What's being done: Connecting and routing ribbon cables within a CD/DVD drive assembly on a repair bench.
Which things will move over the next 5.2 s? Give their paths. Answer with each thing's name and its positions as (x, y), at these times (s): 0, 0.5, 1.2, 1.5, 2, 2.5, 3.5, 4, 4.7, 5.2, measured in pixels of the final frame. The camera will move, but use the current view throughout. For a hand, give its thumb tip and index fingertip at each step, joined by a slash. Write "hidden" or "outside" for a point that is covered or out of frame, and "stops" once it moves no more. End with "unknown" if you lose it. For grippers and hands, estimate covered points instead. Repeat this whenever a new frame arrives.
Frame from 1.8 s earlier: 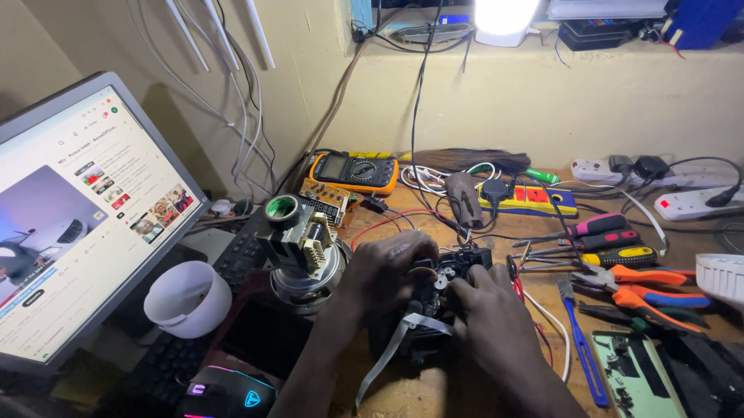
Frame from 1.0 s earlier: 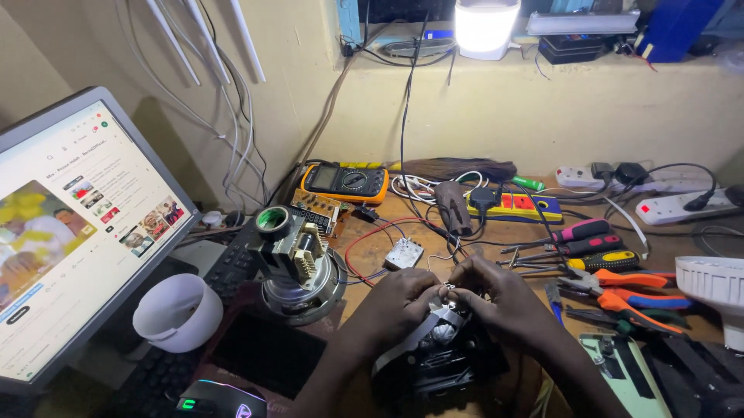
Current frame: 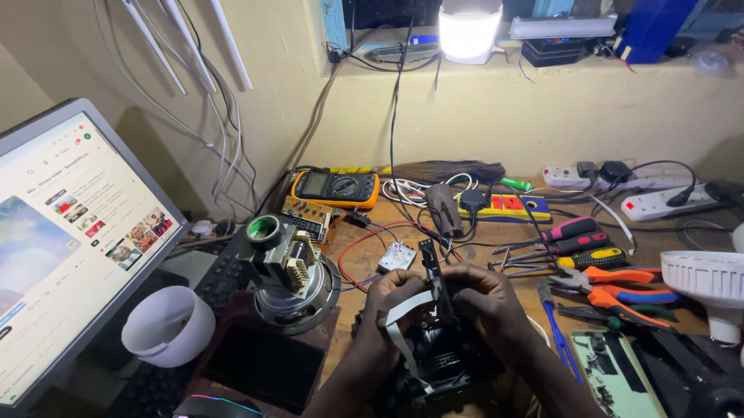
black CD/DVD drive mechanism: (432, 354) (432, 354) (432, 354) (432, 354) (432, 354) (432, 354) (433, 349) (425, 323) (443, 297) (442, 290)
black bracket with white ribbon cable: (437, 284) (484, 289) (481, 284) (481, 283) (484, 283) (486, 285) (486, 284) (466, 294) (462, 291) (467, 294)
left hand: (427, 278)/(428, 280) (440, 307)/(453, 288) (448, 297)/(448, 292) (450, 293)/(448, 295) (453, 299)/(452, 297) (454, 292)/(453, 302) (433, 319)/(413, 296) (419, 291)/(400, 280) (424, 276)/(410, 258) (428, 275)/(412, 256)
right hand: (453, 298)/(434, 277) (463, 295)/(452, 282) (460, 304)/(450, 290) (457, 297)/(450, 291) (462, 293)/(455, 286) (467, 299)/(457, 287) (471, 310)/(455, 287) (461, 316)/(452, 291) (453, 310)/(463, 265) (445, 311)/(470, 263)

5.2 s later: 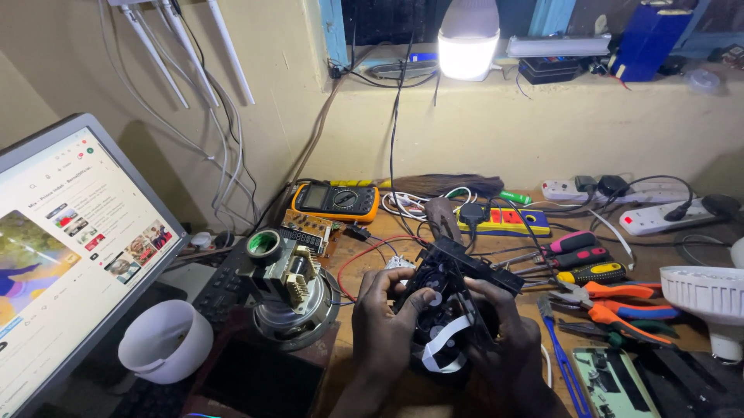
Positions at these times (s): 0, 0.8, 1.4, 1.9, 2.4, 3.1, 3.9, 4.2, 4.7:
right hand: (448, 330)/(472, 281) (454, 327)/(467, 280) (453, 326)/(468, 285) (454, 331)/(467, 284) (447, 332)/(467, 286) (464, 330)/(469, 298) (460, 336)/(473, 296) (462, 332)/(474, 297) (469, 324)/(482, 295)

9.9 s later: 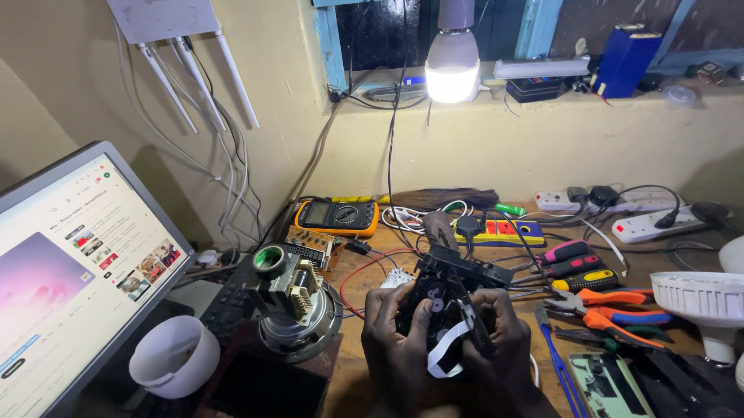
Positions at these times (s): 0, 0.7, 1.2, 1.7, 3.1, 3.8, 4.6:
black bracket with white ribbon cable: (471, 318) (469, 317) (468, 319) (467, 303) (464, 310) (445, 310) (436, 309)
left hand: (426, 303)/(412, 284) (426, 299)/(414, 280) (428, 299)/(417, 281) (416, 295)/(406, 278) (419, 297)/(409, 283) (412, 294)/(403, 282) (395, 304)/(399, 279)
right hand: (461, 331)/(471, 310) (453, 335)/(470, 290) (460, 339)/(469, 299) (472, 335)/(476, 277) (490, 318)/(478, 298) (470, 324)/(464, 315) (453, 329)/(450, 307)

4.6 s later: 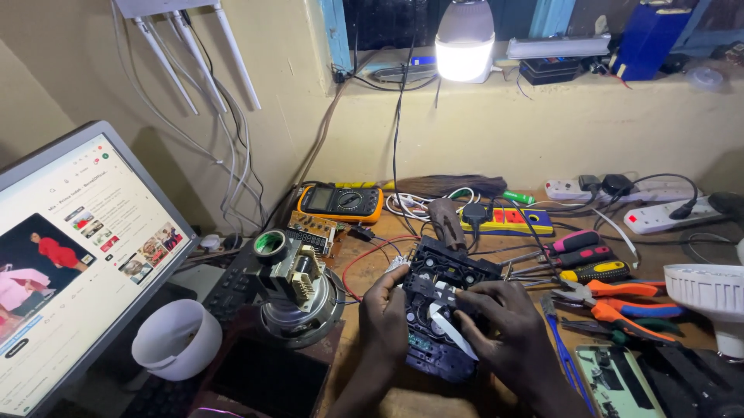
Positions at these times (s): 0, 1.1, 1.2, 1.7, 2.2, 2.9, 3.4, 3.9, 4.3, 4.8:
black bracket with white ribbon cable: (442, 296) (448, 291) (448, 292) (446, 291) (450, 288) (459, 294) (450, 296) (445, 296) stops
left hand: (400, 290)/(404, 265) (418, 287)/(419, 267) (417, 287)/(416, 266) (417, 290)/(414, 266) (419, 286)/(418, 264) (417, 287)/(416, 262) (415, 279)/(416, 270) (409, 274)/(407, 269) (403, 272)/(404, 268) (410, 274)/(408, 268)
right hand: (459, 317)/(457, 295) (470, 313)/(464, 296) (471, 313)/(465, 297) (464, 315)/(462, 298) (474, 315)/(465, 294) (471, 312)/(472, 289) (463, 313)/(474, 297) (503, 300)/(501, 273) (482, 314)/(495, 265) (473, 301)/(507, 264)

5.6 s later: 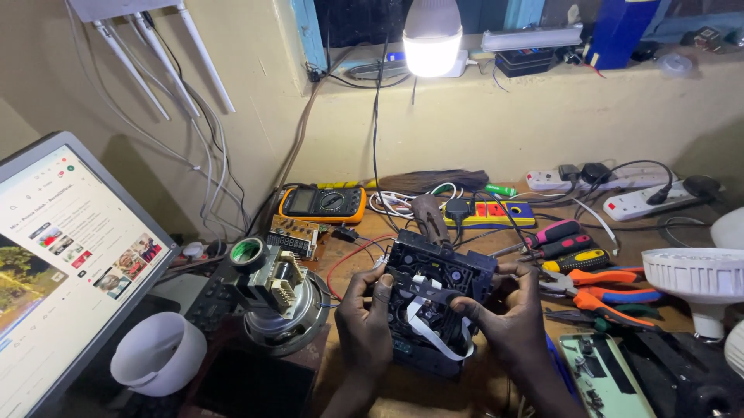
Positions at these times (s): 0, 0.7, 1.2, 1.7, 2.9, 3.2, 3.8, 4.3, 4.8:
black CD/DVD drive mechanism: (435, 304) (429, 306) (424, 300) (424, 302) (422, 303) (424, 305) (418, 303) (420, 303) (425, 303)
black bracket with white ribbon cable: (424, 293) (427, 292) (428, 289) (429, 291) (431, 269) (423, 275) (413, 282) (416, 284) (425, 285)
left hand: (385, 279)/(389, 270) (418, 287)/(380, 268) (407, 285)/(378, 268) (391, 276)/(380, 268) (381, 292)/(383, 268) (384, 292)/(383, 266) (384, 289)/(382, 265) (382, 289)/(383, 267) (391, 286)/(386, 268)
right hand: (458, 304)/(495, 271) (463, 302)/(487, 266) (460, 298)/(485, 257) (460, 295)/(459, 284) (456, 283)/(447, 258) (454, 292)/(443, 270) (438, 301)/(430, 283) (439, 306)/(437, 287) (448, 306)/(445, 289)

